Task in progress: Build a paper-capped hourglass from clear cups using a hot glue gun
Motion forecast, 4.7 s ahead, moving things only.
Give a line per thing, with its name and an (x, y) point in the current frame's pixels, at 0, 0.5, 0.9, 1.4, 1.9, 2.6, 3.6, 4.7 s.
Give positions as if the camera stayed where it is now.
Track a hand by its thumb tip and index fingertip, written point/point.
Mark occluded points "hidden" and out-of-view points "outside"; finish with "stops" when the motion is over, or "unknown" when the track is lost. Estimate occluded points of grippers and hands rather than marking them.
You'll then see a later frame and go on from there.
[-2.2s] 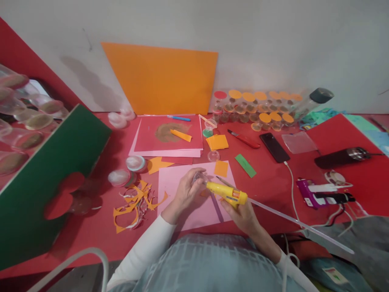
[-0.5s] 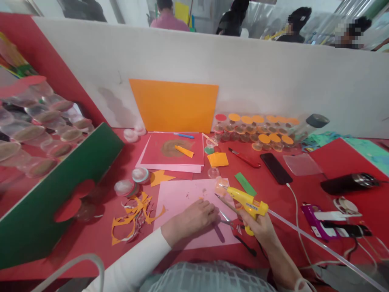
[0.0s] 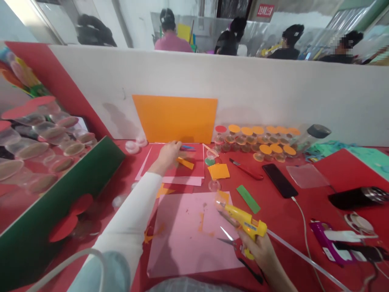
yellow hot glue gun: (246, 221) (240, 226) (234, 229) (236, 234) (234, 235) stops
clear cup hourglass: (221, 201) (221, 201) (205, 217) (206, 217) (202, 216) (202, 214) (201, 215) (204, 216)
left hand: (178, 156)/(180, 150) (188, 150)/(189, 147) (208, 239)/(207, 198) (213, 223)/(210, 207) (215, 226)/(209, 209) (213, 222)/(207, 207) (213, 223)/(207, 208) (213, 223)/(211, 210)
right hand: (238, 228)/(233, 228) (232, 233)/(228, 232) (225, 239)/(222, 235) (225, 242)/(222, 238) (224, 242)/(223, 244) (225, 244)/(221, 239) (223, 243)/(219, 243) (223, 242)/(219, 241)

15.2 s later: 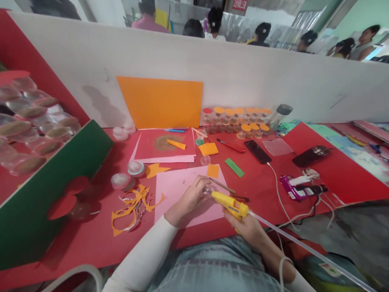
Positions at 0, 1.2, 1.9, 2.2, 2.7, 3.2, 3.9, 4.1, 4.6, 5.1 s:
yellow hot glue gun: (231, 204) (232, 202) (228, 185) (233, 184) (230, 182) (228, 185) stops
clear cup hourglass: (207, 191) (210, 189) (210, 173) (210, 171) (206, 170) stops
orange paper scrap: hidden hidden hidden hidden (191, 189) (182, 191) (168, 194) (165, 190) stops
left hand: (213, 195)/(213, 186) (211, 193)/(213, 184) (206, 185)/(206, 171) (204, 186)/(202, 171) (186, 194)/(189, 194) (197, 189)/(197, 170) (164, 195)/(166, 192) (199, 190)/(200, 171) (211, 183)/(212, 172) (208, 182)/(210, 169)
right hand: (223, 211)/(219, 210) (224, 209)/(219, 207) (224, 192)/(217, 192) (227, 190)/(223, 193) (224, 186)/(221, 191) (223, 191)/(220, 194) (220, 193)/(217, 196) (220, 191)/(217, 195) (222, 191)/(220, 195) (220, 191)/(221, 195)

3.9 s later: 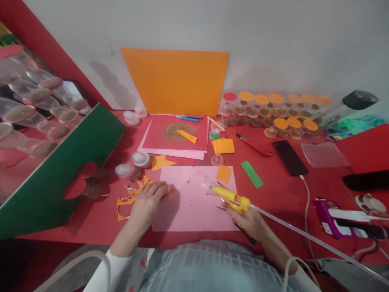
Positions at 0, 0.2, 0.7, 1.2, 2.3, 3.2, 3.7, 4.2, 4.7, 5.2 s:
yellow hot glue gun: (232, 199) (234, 199) (236, 199) (236, 198) (239, 198) (239, 198) (238, 198) (240, 198) (239, 199) (249, 197)
left hand: (165, 192)/(168, 188) (203, 194)/(207, 175) (218, 190)/(221, 178) (215, 188)/(219, 175) (214, 185)/(216, 175) (217, 188)/(221, 177) (215, 187)/(219, 176) (217, 189)/(220, 178) (213, 187)/(216, 175) (217, 186)/(213, 170)
right hand: (225, 207)/(222, 207) (226, 207)/(222, 206) (229, 205)/(226, 206) (226, 204)/(227, 206) (230, 205)/(229, 207) (229, 206)/(228, 208) (230, 206)/(228, 208) (231, 204)/(229, 205) (229, 206)/(228, 208) (239, 202)/(233, 202)

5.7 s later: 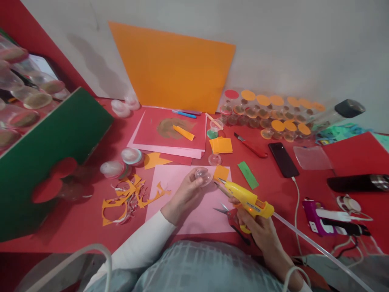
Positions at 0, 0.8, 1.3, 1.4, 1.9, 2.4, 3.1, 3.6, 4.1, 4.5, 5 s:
yellow hot glue gun: (249, 200) (249, 200) (248, 200) (245, 201) (245, 201) (253, 199) (250, 205) (249, 208) stops
left hand: (206, 179)/(205, 172) (202, 176)/(209, 176) (215, 186)/(207, 174) (214, 185)/(208, 174) (214, 187)/(208, 174) (208, 187)/(208, 176) (207, 184)/(206, 175) (206, 186)/(205, 175) (203, 189)/(204, 176) stops
right hand: (238, 206)/(230, 203) (236, 206)/(232, 203) (237, 208)/(232, 205) (234, 209)/(230, 206) (234, 208)/(230, 206) (240, 205)/(236, 202) (236, 211)/(231, 208) (236, 215)/(230, 214) (237, 216)/(232, 217) stops

